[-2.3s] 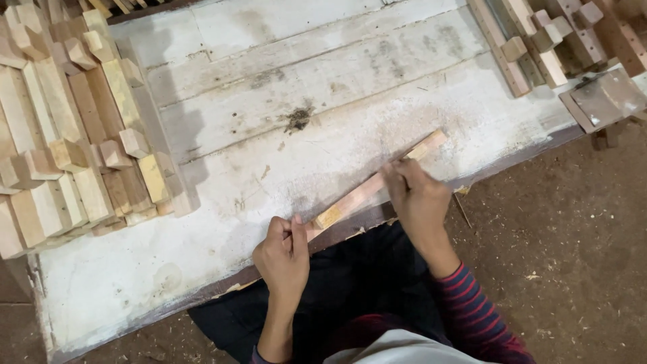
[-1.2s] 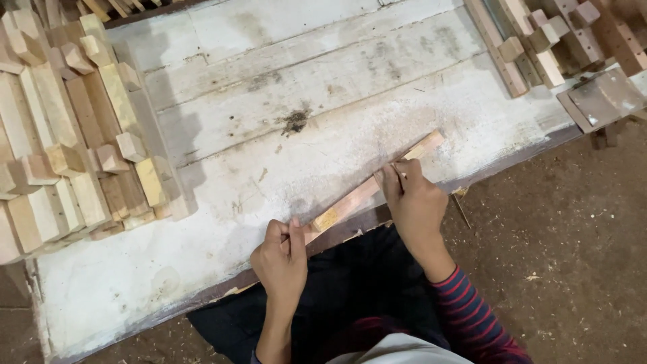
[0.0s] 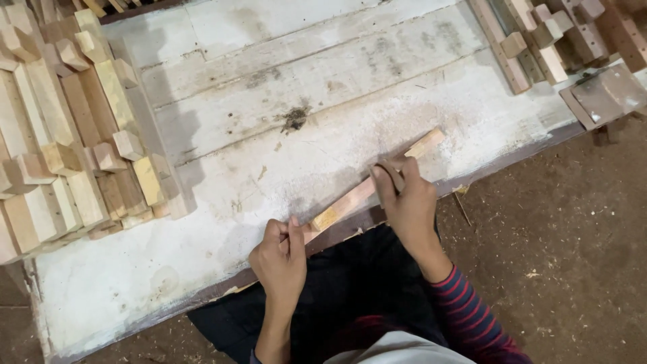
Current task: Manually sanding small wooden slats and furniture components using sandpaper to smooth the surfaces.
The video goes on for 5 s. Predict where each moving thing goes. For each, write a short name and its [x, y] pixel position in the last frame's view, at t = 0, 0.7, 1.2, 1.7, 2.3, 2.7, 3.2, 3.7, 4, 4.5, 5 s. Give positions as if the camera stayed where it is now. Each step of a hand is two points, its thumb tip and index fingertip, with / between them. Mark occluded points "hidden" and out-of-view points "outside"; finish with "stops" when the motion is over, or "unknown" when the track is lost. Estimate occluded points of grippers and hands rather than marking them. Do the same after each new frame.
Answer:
small folded piece of sandpaper: [388, 170] [370, 191] [377, 187] [406, 166] [405, 169] [403, 183] [403, 168] [401, 167] [395, 175] [404, 172] [404, 167]
right hand: [375, 173]/[388, 167] [356, 193]/[363, 188] [362, 186]/[369, 187] [396, 168]/[403, 167] [399, 172]/[404, 178] [390, 184]/[396, 186] [391, 169]/[397, 172] [393, 167]/[396, 170] [382, 175]/[387, 177] [391, 172]/[399, 179] [393, 171]/[397, 173]

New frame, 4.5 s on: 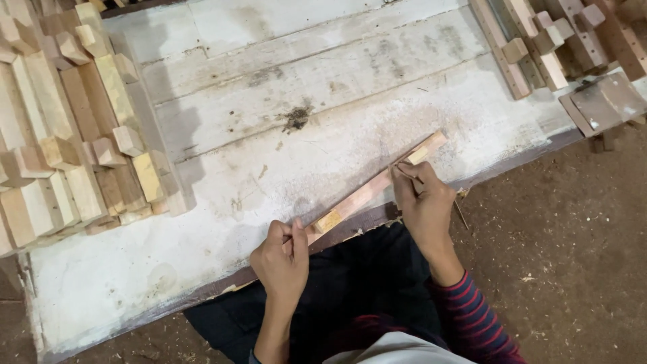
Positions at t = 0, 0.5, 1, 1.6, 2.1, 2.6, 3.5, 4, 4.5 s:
small folded piece of sandpaper: [406, 173] [407, 168] [374, 188] [350, 203] [388, 172] [404, 172] [459, 137] [452, 127] [448, 133]
right hand: [393, 173]/[401, 179] [395, 172]/[399, 174] [362, 189]/[361, 188] [343, 207]/[346, 202] [376, 177]/[380, 175] [392, 174]/[398, 172] [445, 136]/[451, 142] [433, 123]/[443, 130] [431, 130]/[440, 136]

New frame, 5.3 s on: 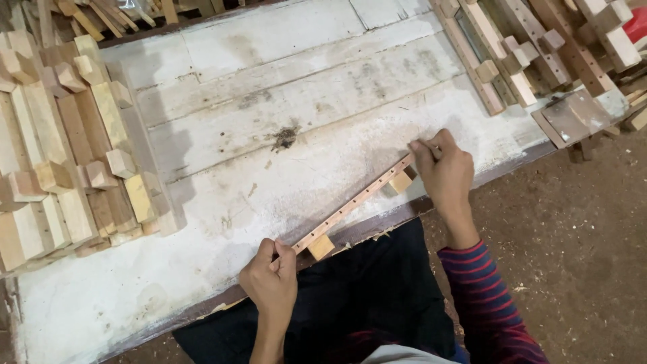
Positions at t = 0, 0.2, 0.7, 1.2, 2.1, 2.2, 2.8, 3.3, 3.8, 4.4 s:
small folded piece of sandpaper: [429, 148] [430, 143] [420, 155] [414, 161] [400, 176] [366, 201] [330, 227] [321, 233] [342, 222] [405, 174]
right hand: [415, 142]/[425, 153] [414, 139]/[429, 151] [405, 152]/[415, 163] [400, 158]/[410, 163] [389, 173]/[399, 187] [353, 200]/[366, 209] [313, 230]/[335, 234] [308, 237]/[327, 239] [328, 224]/[340, 222] [390, 172]/[405, 187]

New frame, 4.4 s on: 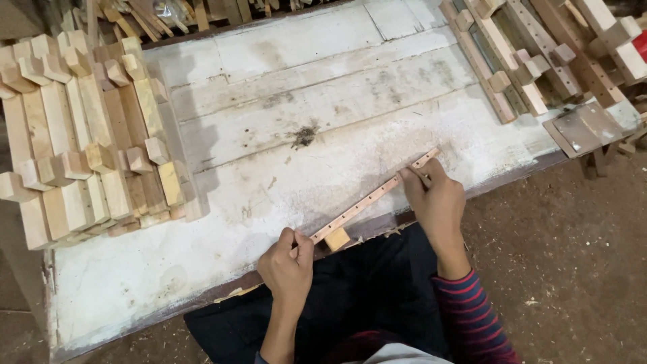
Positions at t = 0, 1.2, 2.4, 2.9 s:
small folded piece of sandpaper: [419, 174] [370, 215] [424, 163] [448, 149]
right hand: [405, 171]/[419, 186] [352, 219]/[365, 220] [409, 162]/[424, 170] [436, 145]/[453, 164]

